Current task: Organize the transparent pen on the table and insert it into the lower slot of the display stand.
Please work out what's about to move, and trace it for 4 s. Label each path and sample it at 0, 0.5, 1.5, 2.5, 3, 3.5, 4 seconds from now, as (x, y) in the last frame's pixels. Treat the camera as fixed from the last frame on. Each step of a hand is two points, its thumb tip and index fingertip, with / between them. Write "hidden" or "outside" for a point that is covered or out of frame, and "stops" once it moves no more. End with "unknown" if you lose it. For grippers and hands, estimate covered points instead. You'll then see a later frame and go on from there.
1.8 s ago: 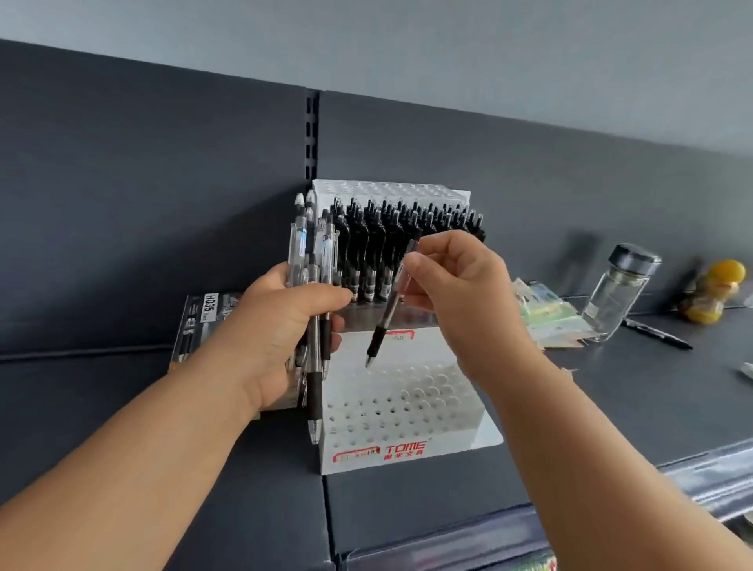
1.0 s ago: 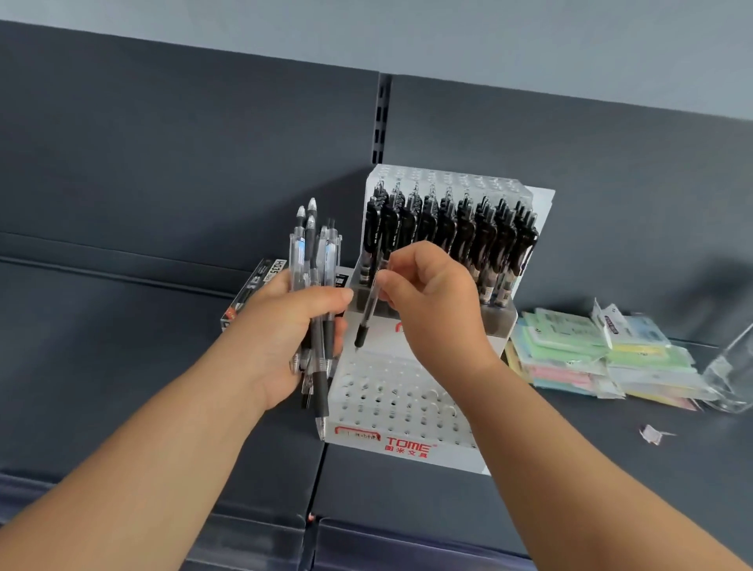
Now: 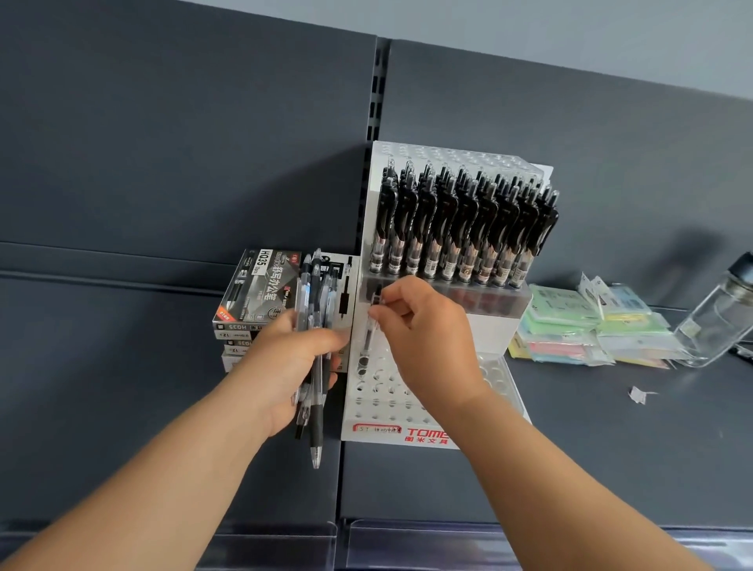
bunch of transparent pens: (315, 345) (329, 362) (347, 317) (329, 328) (338, 327) (350, 325) (333, 306)
transparent pen with black grip: (369, 332) (371, 335) (381, 344) stops
transparent pen with black grip: hidden hidden (376, 275) (395, 326) (393, 334) (395, 337) (396, 341)
transparent pen with black grip: hidden hidden hidden hidden hidden (401, 312) (410, 334)
left hand: (353, 334)/(341, 318) (361, 354)/(353, 334) (395, 318)/(380, 275) (360, 324)/(352, 309) (369, 323)/(364, 314) (393, 318)/(388, 305) (373, 311)/(363, 286)
right hand: (377, 301)/(379, 301) (377, 301)/(381, 304) (369, 273)/(380, 258) (402, 296)/(401, 297) (403, 296)/(408, 312) (432, 263)/(431, 262) (430, 322)/(420, 313)

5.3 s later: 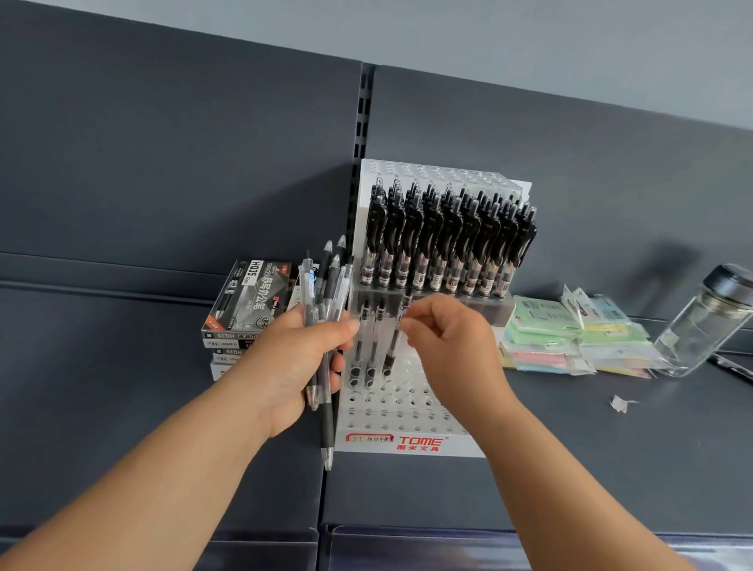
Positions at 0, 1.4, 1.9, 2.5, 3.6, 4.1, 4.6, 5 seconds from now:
bunch of transparent pens: (324, 332) (303, 278) (341, 303) (349, 296) (350, 295) (380, 296) (375, 301) (366, 301)
transparent pen with black grip: (397, 333) hidden (408, 352) stops
transparent pen with black grip: hidden (333, 351) (419, 269) (449, 301) (410, 345) stops
transparent pen with black grip: hidden hidden hidden hidden hidden (441, 294) (460, 299) (470, 316)
left hand: (359, 324)/(354, 315) (347, 246)/(337, 273) (389, 326)/(371, 300) (380, 305)/(367, 305) (372, 307)/(372, 305) (403, 311)/(409, 298) (405, 323)/(402, 307) (388, 314)/(388, 306)
right hand: (407, 316)/(402, 320) (318, 361)/(340, 342) (390, 303)/(407, 295) (471, 265)/(472, 275) (417, 319)/(421, 326) (446, 268)/(446, 268) (478, 271)/(480, 274) (475, 286)/(482, 280)

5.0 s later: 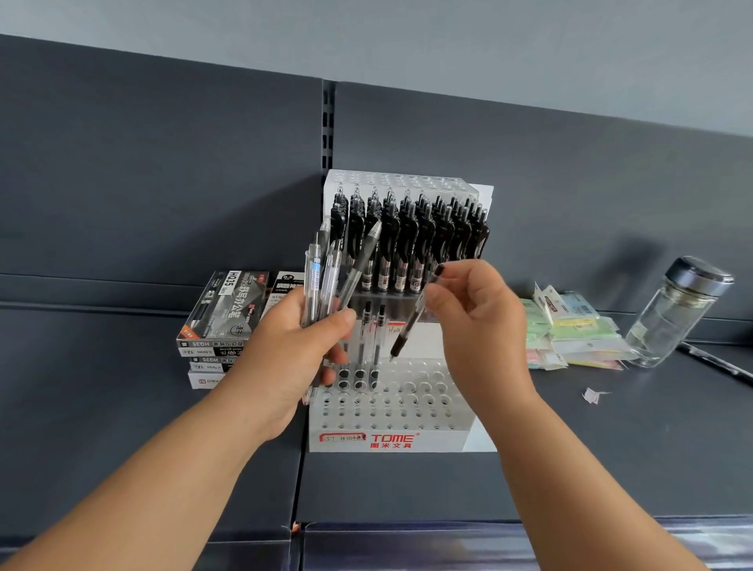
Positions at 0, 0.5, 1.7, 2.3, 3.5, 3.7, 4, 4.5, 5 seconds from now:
bunch of transparent pens: (327, 304) (325, 305) (386, 294) (359, 305) (390, 319) (384, 318) (375, 311) (370, 310) (353, 316)
transparent pen with black grip: (416, 312) (391, 343) (424, 351) stops
transparent pen with black grip: hidden hidden (425, 323) (429, 315) (420, 349) stops
transparent pen with black grip: hidden hidden hidden hidden (420, 303) (431, 314) (455, 294) (456, 289) (448, 315)
left hand: (349, 315)/(349, 308) (349, 317)/(349, 310) (418, 300)/(412, 304) (375, 305)/(377, 315) (410, 308)/(422, 314) (407, 314)/(420, 320) (405, 321)/(409, 324) (400, 333)/(395, 324) (381, 308)/(387, 313)
right hand: (430, 285)/(433, 278) (399, 318)/(400, 312) (431, 328)/(423, 319) (437, 291)/(430, 292) (429, 278)/(439, 282) (446, 268)/(453, 276) (480, 263)/(491, 267) (476, 262)/(486, 272) (450, 301)/(451, 303)

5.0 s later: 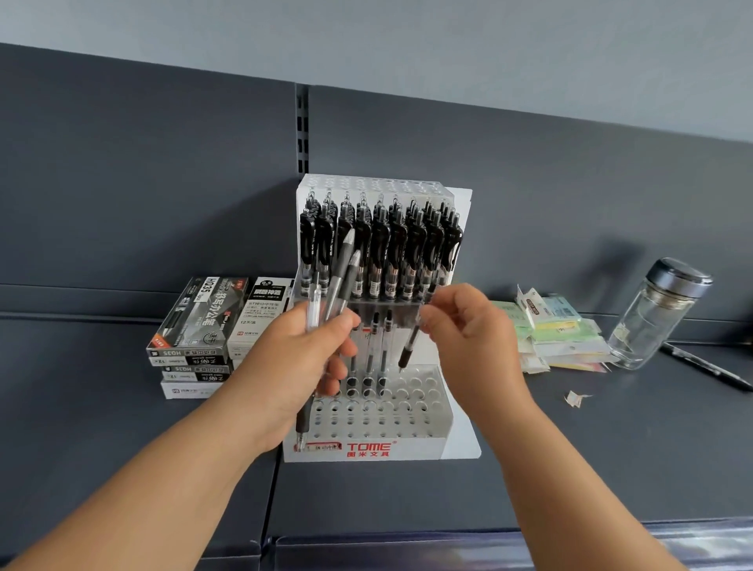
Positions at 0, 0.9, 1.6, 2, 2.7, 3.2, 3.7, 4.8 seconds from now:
bunch of transparent pens: (322, 324) (348, 329) (349, 303) (338, 312) (343, 320) hidden hidden hidden
transparent pen with black grip: (419, 321) (403, 355) stops
transparent pen with black grip: hidden (415, 308) (404, 320) (443, 310) (420, 352) stops
transparent pen with black grip: hidden (390, 285) (370, 257) (359, 271) (373, 274) (423, 304) (435, 317) (431, 351)
transparent pen with black grip: hidden (331, 347) (338, 333) (323, 344) (327, 355) (349, 349) (361, 310) (356, 338)
left hand: (351, 315)/(358, 320) (380, 320)/(379, 337) (380, 289)/(376, 312) (358, 293)/(359, 321) (367, 312)/(373, 329) (403, 329)/(416, 325) (408, 298)/(409, 294) (368, 294)/(372, 308)
right hand: (423, 307)/(423, 309) (447, 277)/(448, 279) (403, 325)/(395, 328) (440, 291)/(446, 287) (423, 340)/(419, 342) (446, 292)/(441, 296) (454, 303)/(453, 301) (435, 336)/(430, 343)

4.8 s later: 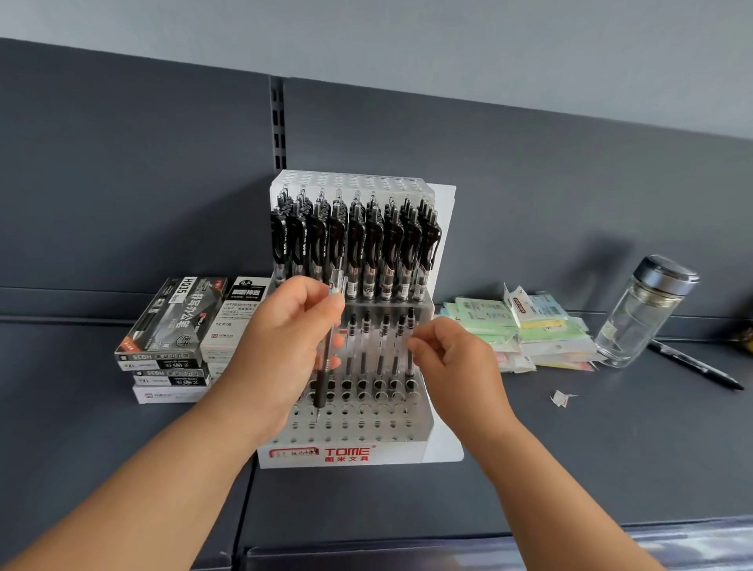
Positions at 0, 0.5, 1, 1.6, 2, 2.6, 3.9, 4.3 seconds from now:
transparent pen with black grip: (328, 341) (308, 344) (290, 344) (290, 330) (266, 342) (273, 366) hidden hidden
left hand: (340, 295)/(345, 310) (317, 309)/(326, 311) (298, 315)/(307, 307) (277, 380)/(267, 354) (278, 425)/(271, 363) (273, 424)/(272, 363) unknown
right hand: (415, 338)/(410, 345) (408, 331)/(416, 343) (410, 306)/(415, 308) (305, 292)/(299, 291) (275, 318)/(267, 319) (274, 340)/(278, 347) outside unknown

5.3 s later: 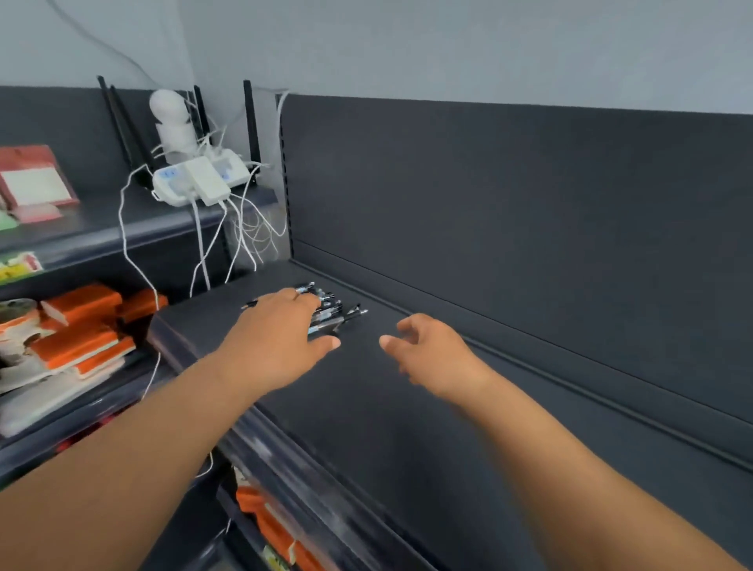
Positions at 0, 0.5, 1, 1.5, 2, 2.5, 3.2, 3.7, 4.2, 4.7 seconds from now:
bunch of transparent pens: (329, 316) (312, 312) (308, 314) (325, 295) (383, 286) (595, 447) hidden hidden hidden hidden
transparent pen with black grip: hidden hidden hidden hidden (405, 284) (708, 521) hidden hidden hidden hidden
left hand: (342, 335)/(320, 302) (317, 301)/(310, 291) (325, 318)/(309, 310) (335, 296)/(331, 290) (396, 292)/(407, 284) (645, 493)/(661, 458) unknown
right hand: (376, 334)/(392, 324) (334, 311)/(336, 321) (316, 311)/(313, 319) (330, 288)/(327, 287) (414, 275)/(405, 280) outside unknown

